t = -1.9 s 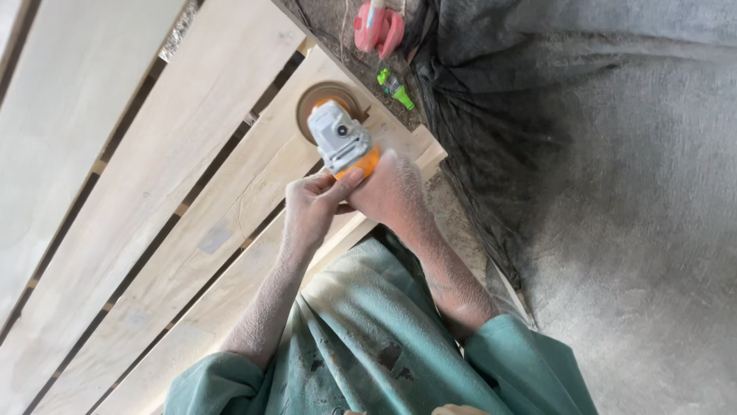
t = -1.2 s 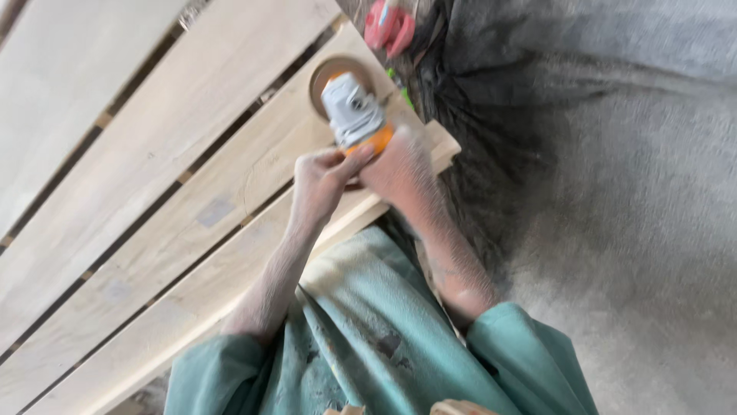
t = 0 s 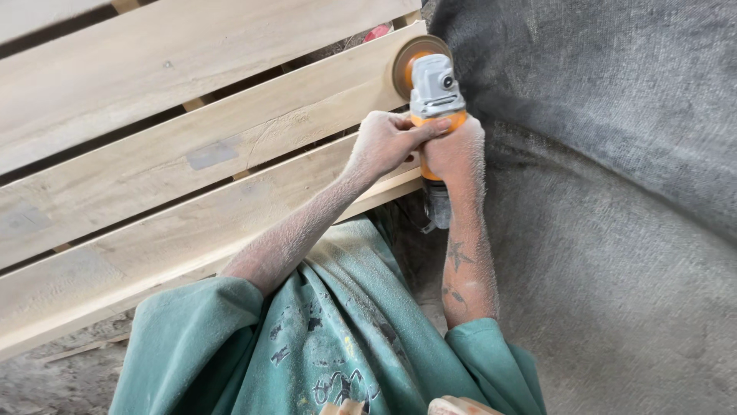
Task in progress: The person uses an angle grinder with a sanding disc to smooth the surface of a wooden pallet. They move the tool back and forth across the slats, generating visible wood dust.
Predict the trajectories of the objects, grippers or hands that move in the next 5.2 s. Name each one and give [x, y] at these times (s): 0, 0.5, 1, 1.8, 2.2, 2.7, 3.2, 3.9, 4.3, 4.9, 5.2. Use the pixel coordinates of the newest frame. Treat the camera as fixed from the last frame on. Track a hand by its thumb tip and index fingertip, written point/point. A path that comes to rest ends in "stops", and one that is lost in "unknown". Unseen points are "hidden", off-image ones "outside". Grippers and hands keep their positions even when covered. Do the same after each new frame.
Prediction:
orange and silver angle grinder: [438, 113] [431, 120] [427, 113] [419, 125] [442, 138] [401, 123] [403, 105] [417, 104] [447, 92] [325, 142] [373, 123]
left hand: [443, 131]/[427, 142] [438, 138]/[420, 154] [434, 133]/[419, 148] [426, 148]/[412, 163] [448, 159]/[428, 169] [407, 142]/[394, 159] [411, 129]/[390, 149] [426, 125]/[404, 145] [457, 110]/[430, 131] [318, 168]/[331, 165] [414, 207]/[412, 178]
right hand: [416, 130]/[425, 119] [407, 140]/[424, 127] [412, 136]/[425, 126] [410, 151]/[419, 141] [420, 155]/[434, 145] [386, 145]/[396, 132] [395, 128]/[401, 117] [402, 123]/[408, 110] [432, 107]/[434, 97] [313, 169]/[334, 144] [358, 156]/[372, 131]

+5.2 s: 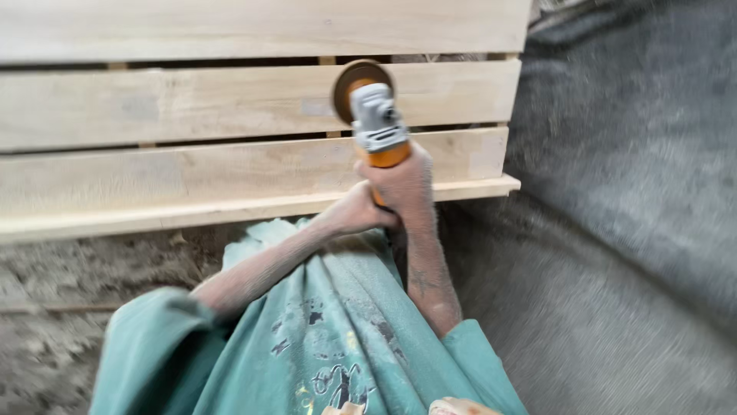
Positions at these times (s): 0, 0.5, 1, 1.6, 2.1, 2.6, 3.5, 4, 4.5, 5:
orange and silver angle grinder: [383, 139] [448, 124] [418, 121] [412, 120] [435, 116] [443, 114] [476, 107] [464, 108] [449, 103] [415, 106]
left hand: [398, 225]/[401, 200] [443, 207]/[437, 177] [434, 186]/[430, 159] [403, 154]/[414, 141] [440, 127]/[436, 146] [445, 125]/[437, 149] [489, 115]/[463, 142] [476, 116]/[448, 145] [453, 112]/[426, 144] [420, 116]/[407, 144]
right hand: [363, 163]/[380, 146] [418, 137]/[430, 120] [391, 126]/[408, 113] [389, 135]/[399, 126] [417, 129]/[431, 128] [421, 125]/[434, 129] [457, 118]/[466, 117] [451, 115]/[455, 118] [439, 117]/[444, 119] [410, 119]/[414, 117]

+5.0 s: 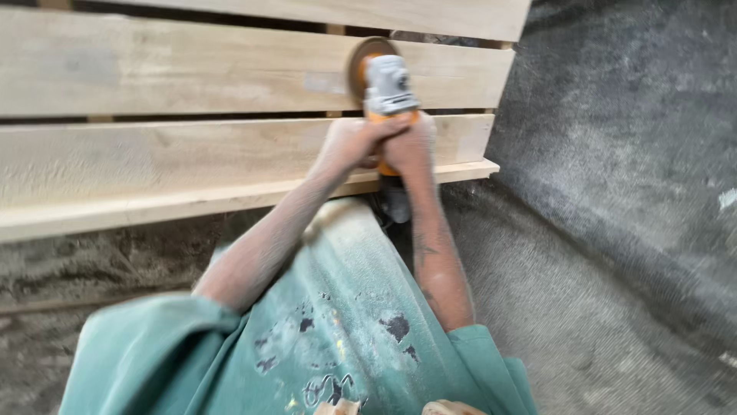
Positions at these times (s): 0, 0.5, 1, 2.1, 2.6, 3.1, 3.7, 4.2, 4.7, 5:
orange and silver angle grinder: [391, 110] [396, 123] [428, 126] [352, 129] [418, 127] [344, 139] [337, 133] [357, 132] [322, 119] [390, 119]
left hand: [402, 123]/[384, 148] [404, 141]/[392, 158] [438, 139]/[416, 153] [361, 147]/[355, 157] [429, 141]/[407, 162] [356, 156]/[344, 173] [347, 151]/[343, 166] [367, 149]/[361, 165] [332, 137]/[332, 151] [401, 137]/[390, 149]
right hand: [383, 120]/[386, 118] [377, 139]/[385, 134] [415, 133]/[419, 129] [334, 143]/[352, 132] [403, 137]/[408, 133] [328, 155]/[340, 146] [318, 152]/[332, 140] [338, 149]/[348, 139] [306, 143]/[321, 131] [380, 134]/[387, 130]

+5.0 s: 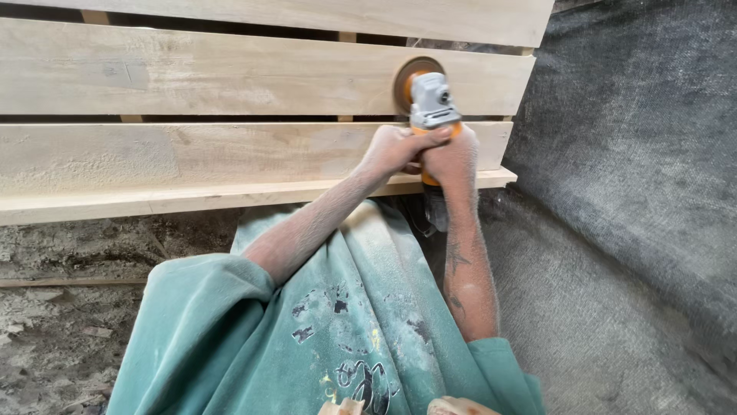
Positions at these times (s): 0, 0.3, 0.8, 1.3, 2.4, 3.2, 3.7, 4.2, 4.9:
orange and silver angle grinder: [434, 120] [484, 114] [382, 111] [455, 118] [357, 125] [366, 153] [420, 160] [430, 153] [438, 139]
left hand: [445, 138]/[432, 151] [500, 130]/[464, 143] [395, 127]/[388, 136] [466, 136]/[445, 146] [371, 144]/[365, 151] [373, 178]/[363, 189] [429, 181]/[409, 194] [440, 171]/[415, 185] [448, 162]/[423, 180]
right hand: [423, 135]/[430, 131] [473, 124]/[474, 124] [366, 128]/[384, 119] [440, 132]/[444, 128] [344, 142]/[364, 133] [352, 177]/[371, 163] [402, 173]/[413, 168] [412, 162]/[419, 159] [418, 152]/[432, 145]

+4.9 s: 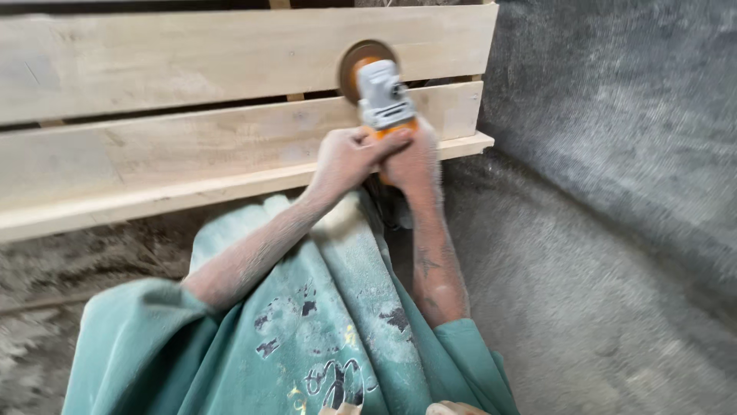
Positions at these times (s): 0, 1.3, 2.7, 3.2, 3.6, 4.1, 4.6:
orange and silver angle grinder: [388, 115] [426, 89] [408, 84] [385, 91] [387, 90] [401, 86] [425, 79]
left hand: [401, 141]/[380, 163] [442, 105]/[432, 125] [426, 100]/[419, 126] [403, 108]/[400, 130] [407, 108]/[402, 132] [418, 105]/[414, 130] [444, 97]/[437, 120]
right hand: [367, 133]/[383, 123] [405, 115]/[421, 98] [386, 113]/[403, 92] [365, 121]/[384, 96] [368, 121]/[387, 95] [380, 118]/[400, 94] [402, 106]/[423, 87]

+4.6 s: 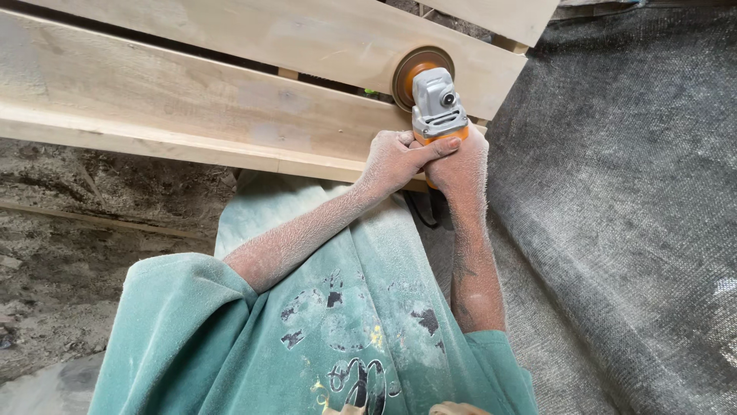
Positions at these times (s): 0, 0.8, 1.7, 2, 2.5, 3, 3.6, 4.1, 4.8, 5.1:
orange and silver angle grinder: [440, 122] [450, 118] [433, 111] [458, 99] [437, 104] [445, 104] [422, 114] [416, 111] [504, 124] [492, 118]
left hand: [452, 147]/[436, 161] [462, 141]/[438, 158] [445, 137]/[420, 155] [471, 123]/[447, 138] [448, 130]/[426, 145] [457, 130]/[435, 145] [439, 140]/[417, 152] [428, 137]/[414, 146] [521, 145]/[483, 153] [507, 140]/[469, 150]
right hand: [411, 139]/[435, 128] [423, 136]/[439, 127] [406, 128]/[426, 116] [428, 117]/[446, 108] [410, 124]/[428, 110] [417, 122]/[433, 111] [402, 129]/[421, 117] [394, 130]/[413, 117] [491, 130]/[490, 126] [476, 129]/[478, 127]

